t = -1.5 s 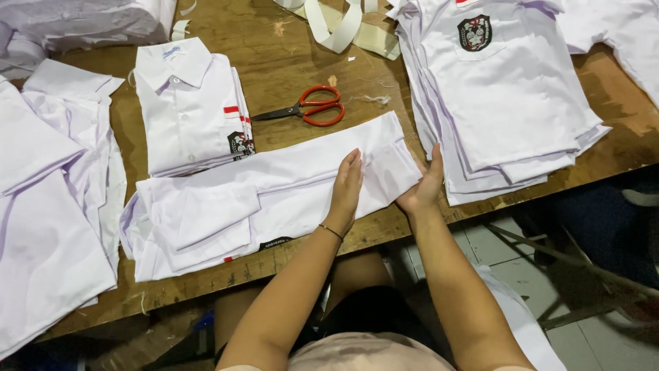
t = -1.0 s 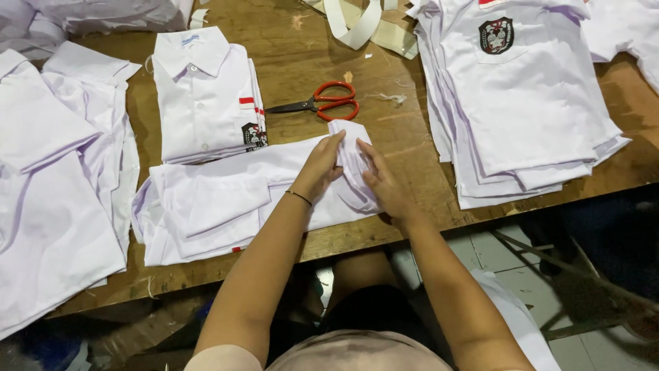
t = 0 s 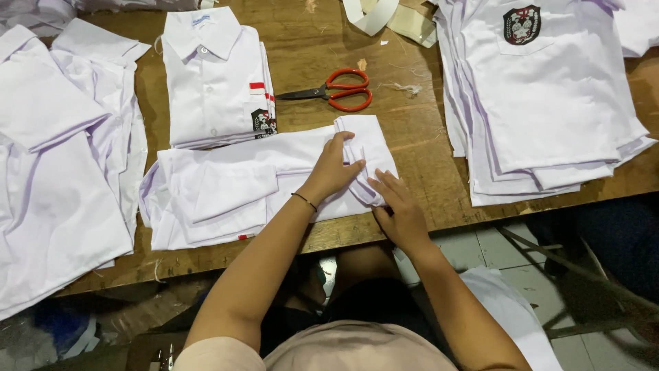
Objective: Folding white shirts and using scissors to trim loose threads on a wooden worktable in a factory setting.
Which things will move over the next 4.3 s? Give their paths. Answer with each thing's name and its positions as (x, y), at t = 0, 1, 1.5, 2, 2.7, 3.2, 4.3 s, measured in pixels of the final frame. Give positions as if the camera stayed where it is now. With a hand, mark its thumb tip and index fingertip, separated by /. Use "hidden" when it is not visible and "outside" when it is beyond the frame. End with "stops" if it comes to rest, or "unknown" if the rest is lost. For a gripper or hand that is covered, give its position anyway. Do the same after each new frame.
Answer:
white collared shirt with crest: (268, 184) (266, 185) (265, 185) (263, 186) (261, 187) (263, 187) (255, 189)
left hand: (363, 162)/(352, 135) (357, 169)/(358, 141) (354, 175)/(354, 155) (349, 176)/(350, 159) (351, 177)/(349, 161) (349, 176)/(354, 157) (287, 171)/(299, 149)
right hand: (373, 207)/(367, 182) (364, 202)/(362, 178) (363, 187)/(383, 159) (353, 170)/(369, 147) (366, 182)/(366, 172) (357, 189)/(359, 171) (365, 152)/(372, 150)

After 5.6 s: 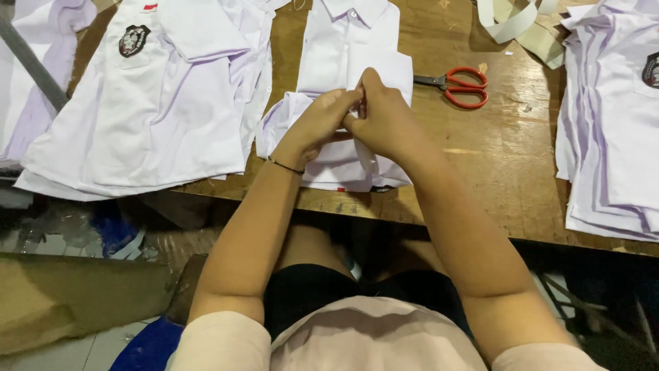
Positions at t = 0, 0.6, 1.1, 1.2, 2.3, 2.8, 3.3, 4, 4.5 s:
white collared shirt with crest: (340, 134) (342, 127) (323, 137) (320, 137) (316, 146) (318, 144) (320, 146) (322, 144) (311, 136)
left hand: (362, 91)/(358, 108) (325, 109)/(325, 108) (290, 126)/(288, 126) (284, 125)/(281, 124) (275, 128)/(273, 127) (275, 123)/(268, 109) (298, 125)/(296, 102) (297, 129)/(292, 105) (258, 174)/(229, 171)
right hand: (352, 118)/(366, 98) (381, 173)/(402, 146) (376, 184)/(360, 162) (368, 185)/(354, 165) (357, 116)/(359, 116) (366, 121)/(369, 112) (364, 123)/(375, 105) (346, 187)/(354, 148) (300, 191)/(297, 162)

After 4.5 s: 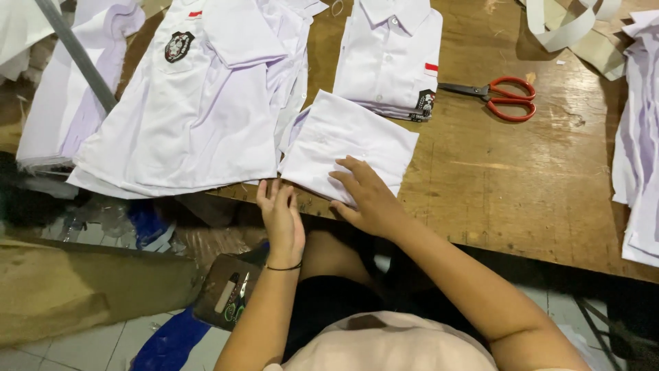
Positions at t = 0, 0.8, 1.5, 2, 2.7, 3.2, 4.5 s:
white collared shirt with crest: (347, 149) (365, 139) (476, 171) (468, 182) (481, 174) (480, 168) (477, 156)
left hand: (291, 185)/(262, 180) (345, 161)/(329, 125) (443, 146)/(428, 134) (436, 141)/(423, 134) (459, 125)/(457, 108) (452, 119)/(450, 107) (438, 112)/(447, 109)
right hand: (334, 204)/(332, 175) (365, 154)/(359, 119) (536, 150)/(532, 144) (506, 168)/(521, 161) (522, 126)/(519, 108) (523, 126)/(521, 110) (422, 204)/(416, 195)

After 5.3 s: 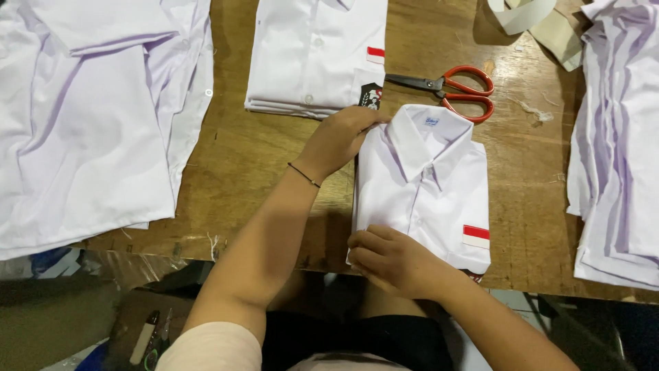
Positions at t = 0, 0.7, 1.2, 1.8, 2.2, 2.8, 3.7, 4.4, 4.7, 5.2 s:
white collared shirt with crest: (422, 196) (427, 195) (426, 194) (424, 198) (436, 202) (427, 201) (434, 200) (432, 206) (429, 207) (417, 203)
left hand: (367, 130)/(389, 121) (369, 131)/(363, 129) (371, 128)/(374, 122) (374, 127)/(374, 122) (505, 164)/(505, 154) (498, 147)/(483, 139) (514, 200)/(521, 189) (420, 215)/(429, 196) (426, 162)/(427, 146) (398, 120)/(397, 111)
right hand: (354, 261)/(354, 261) (358, 258)/(357, 252) (358, 265)/(352, 253) (456, 253)/(474, 228) (476, 273)/(486, 271) (481, 271)/(480, 274) (469, 282)/(486, 280) (483, 271)/(495, 262) (400, 280)/(404, 251) (419, 208)/(421, 190)

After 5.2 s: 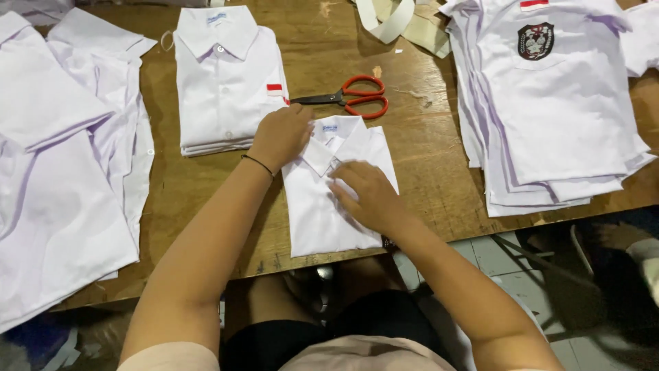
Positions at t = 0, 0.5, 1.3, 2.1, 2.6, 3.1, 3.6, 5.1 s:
left hand: (308, 128)/(305, 121) (300, 118)/(298, 118) (289, 126)/(296, 128) (296, 129)/(294, 127) (337, 150)/(324, 124) (336, 159)/(321, 131) (321, 125)/(317, 96) (327, 117)/(317, 123)
right hand: (330, 190)/(329, 176) (308, 160)/(312, 140) (325, 145)/(318, 129) (353, 126)/(354, 128) (338, 142)/(341, 117) (338, 145)/(341, 119) (331, 122)/(333, 113) (336, 112)/(342, 118)

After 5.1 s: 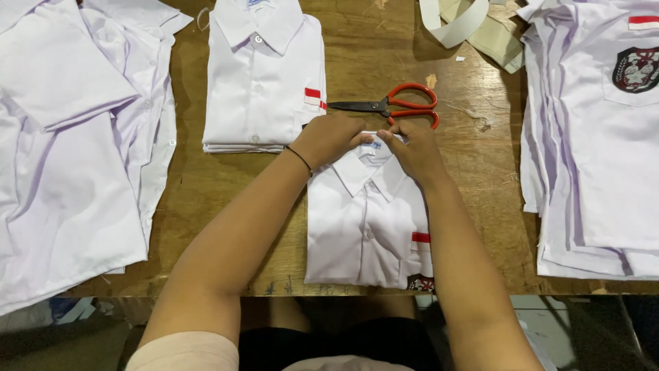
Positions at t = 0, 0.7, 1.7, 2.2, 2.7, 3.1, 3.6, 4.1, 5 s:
white collared shirt with crest: (370, 214) (368, 214) (370, 215) (364, 222) (363, 231) (366, 231) (369, 226) (371, 227) (370, 233)
left hand: (370, 136)/(357, 139) (368, 152)/(366, 136) (373, 175)/(368, 144) (367, 217)/(353, 173) (354, 277)/(348, 235) (326, 274)/(330, 242) (317, 280)/(310, 257) (314, 286)/(314, 269) (354, 308)/(347, 264)
right hand: (381, 130)/(386, 136) (379, 131)/(386, 140) (411, 118)/(415, 127) (364, 204)/(383, 168) (360, 271)/(377, 230) (404, 274)/(416, 243) (425, 281)/(439, 280) (434, 277)/(434, 276) (377, 288)/(383, 249)

